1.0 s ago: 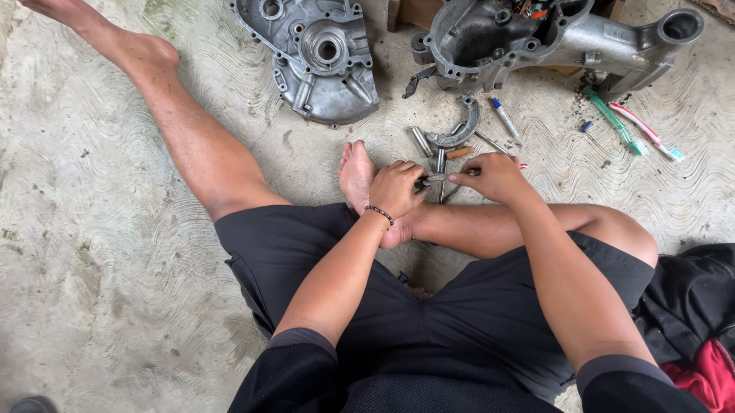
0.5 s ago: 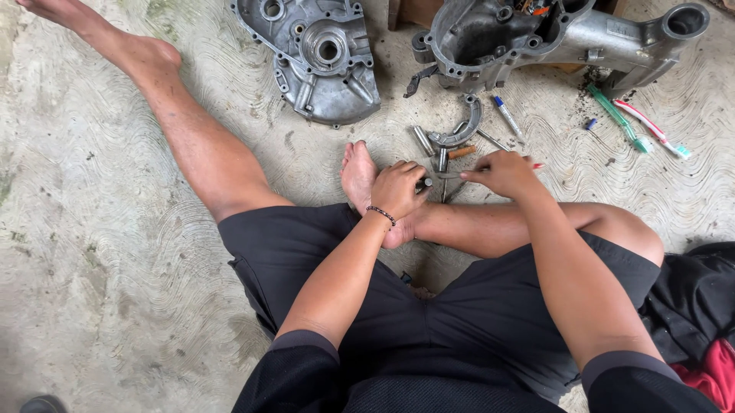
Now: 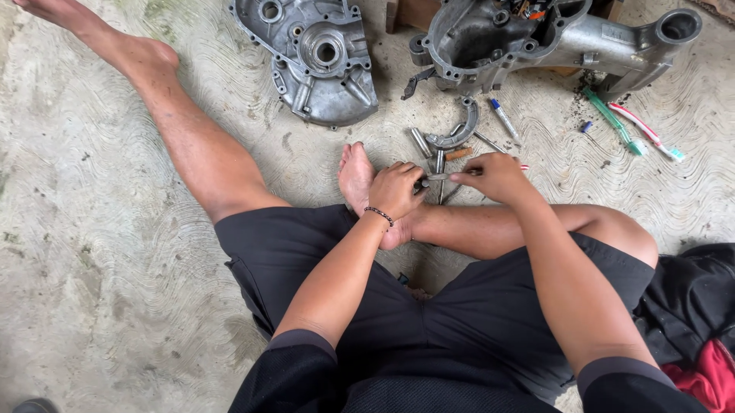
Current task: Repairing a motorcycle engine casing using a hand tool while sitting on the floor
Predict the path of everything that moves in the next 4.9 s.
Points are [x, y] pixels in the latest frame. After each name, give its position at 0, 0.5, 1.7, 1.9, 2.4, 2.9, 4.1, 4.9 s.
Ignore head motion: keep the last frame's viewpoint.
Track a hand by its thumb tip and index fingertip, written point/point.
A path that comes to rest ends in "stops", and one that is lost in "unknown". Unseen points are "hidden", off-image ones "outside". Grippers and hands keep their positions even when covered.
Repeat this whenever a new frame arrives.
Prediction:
metal file with red handle: [472, 172] [469, 174] [466, 178] [472, 172] [477, 175] [475, 175] [471, 187] [441, 203]
small dark metal engine part with shaft: [420, 184] [420, 185] [420, 186] [421, 185] [420, 186] [420, 188] [395, 184] [407, 194]
left hand: [426, 192]/[419, 182] [426, 193]/[419, 182] [426, 193]/[420, 181] [425, 194]/[419, 183] [425, 194]/[419, 183] [427, 195]/[420, 184] [403, 177]/[396, 170] [421, 195]/[413, 177]
right hand: [454, 177]/[463, 177] [451, 179]/[463, 181] [445, 182]/[457, 182] [451, 177]/[463, 178] [457, 179]/[471, 180] [459, 180]/[470, 182] [453, 193]/[454, 189] [427, 216]/[439, 201]

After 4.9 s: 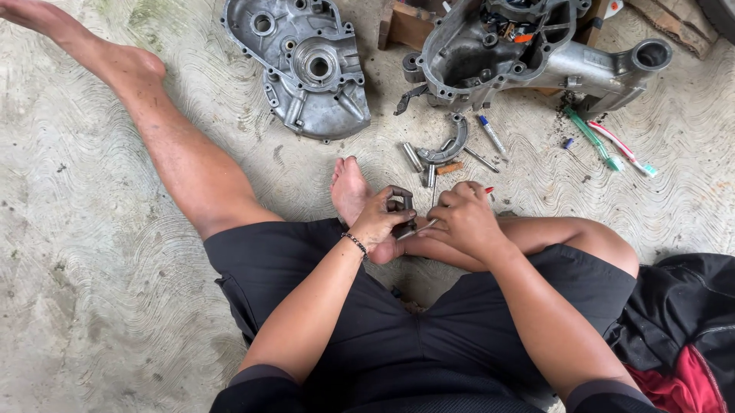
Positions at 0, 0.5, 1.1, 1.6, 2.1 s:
metal file with red handle: [436, 220] [451, 205] [445, 214] stops
left hand: [416, 212]/[408, 194] [407, 201]/[397, 187] stops
right hand: [423, 233]/[434, 218] [436, 215]/[449, 206] [428, 224]/[440, 213] stops

